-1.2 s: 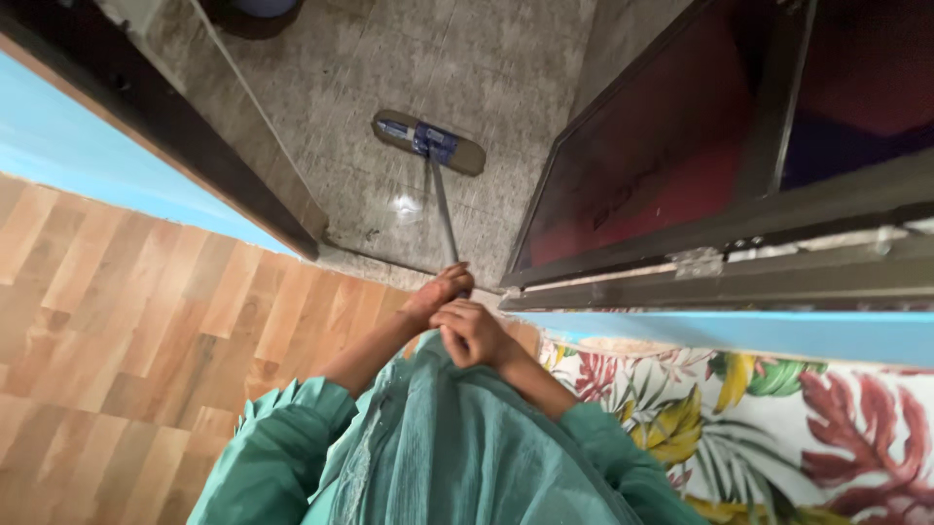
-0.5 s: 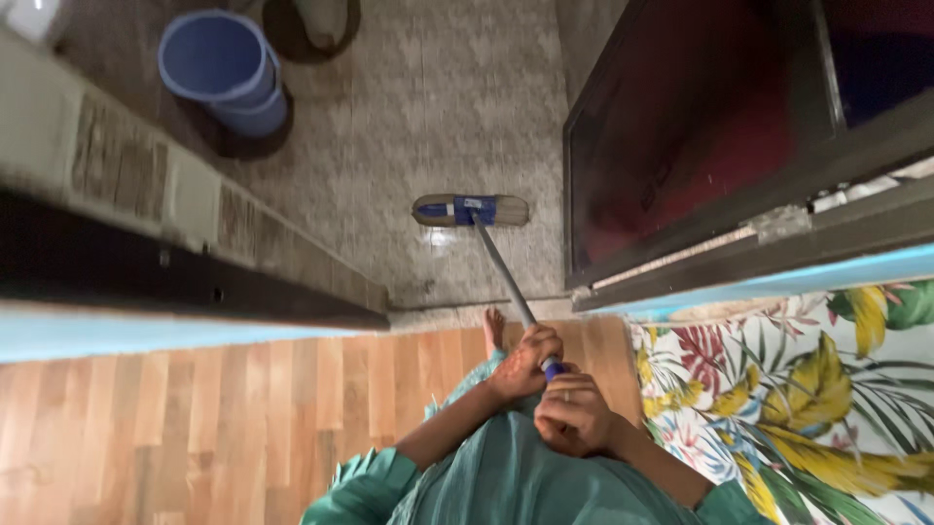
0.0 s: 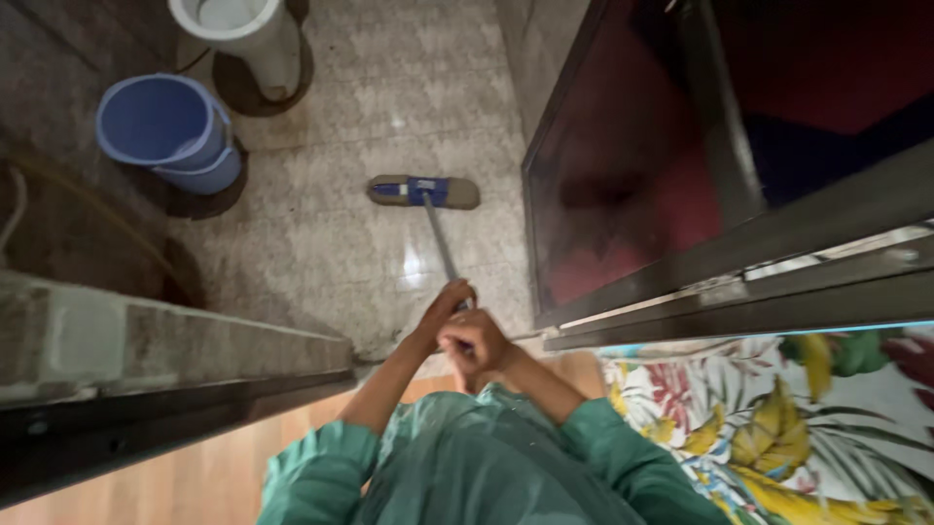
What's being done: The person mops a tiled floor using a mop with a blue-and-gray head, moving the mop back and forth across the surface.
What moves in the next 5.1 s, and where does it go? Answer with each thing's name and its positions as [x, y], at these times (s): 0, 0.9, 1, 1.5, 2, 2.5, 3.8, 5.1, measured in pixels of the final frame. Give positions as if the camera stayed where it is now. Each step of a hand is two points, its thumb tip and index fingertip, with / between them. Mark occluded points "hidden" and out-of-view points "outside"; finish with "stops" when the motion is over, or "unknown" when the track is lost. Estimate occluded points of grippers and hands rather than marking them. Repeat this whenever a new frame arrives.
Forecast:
blue-and-gray flat mop: [439, 239] [428, 304] [427, 291] [417, 234] [418, 295] [419, 222] [430, 233] [381, 266]
left hand: [468, 315]/[465, 305] [489, 394]/[473, 401] [485, 384]/[470, 388] [457, 309]/[444, 304] [471, 384]/[455, 380] [452, 320]/[443, 314] [485, 324]/[482, 308] [448, 336]/[445, 331]
right hand: [444, 339]/[444, 341] [448, 509]/[448, 489] [451, 484]/[449, 470] [406, 356]/[412, 351] [418, 466]/[425, 465] [405, 364]/[406, 353] [475, 333]/[467, 326] [435, 377]/[420, 376]

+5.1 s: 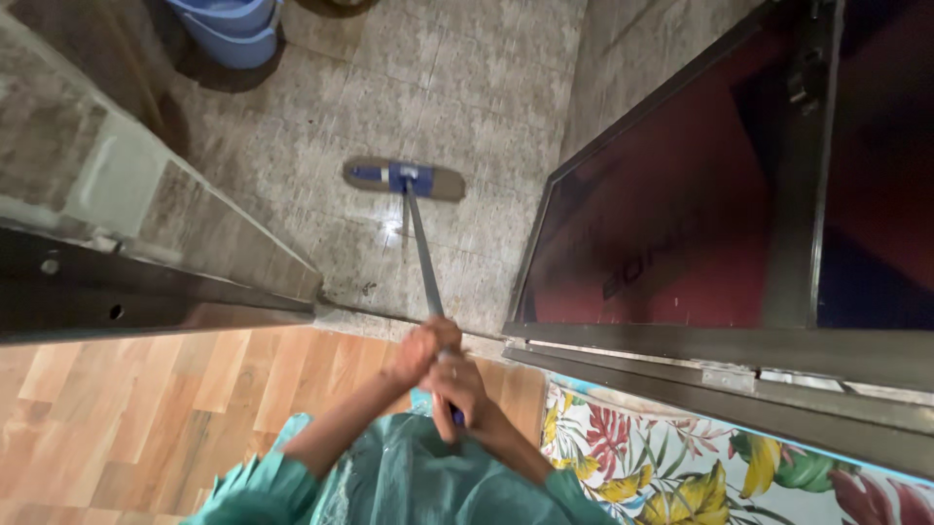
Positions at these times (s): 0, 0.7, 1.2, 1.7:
blue-and-gray flat mop: [423, 257] [423, 281] [428, 292] [413, 274]
left hand: [455, 348]/[453, 342] [461, 368]/[462, 353] [482, 404]/[486, 394] [439, 356]/[451, 337]
right hand: [441, 392]/[429, 386] [445, 408]/[433, 406] [473, 448]/[470, 444] [436, 404]/[426, 399]

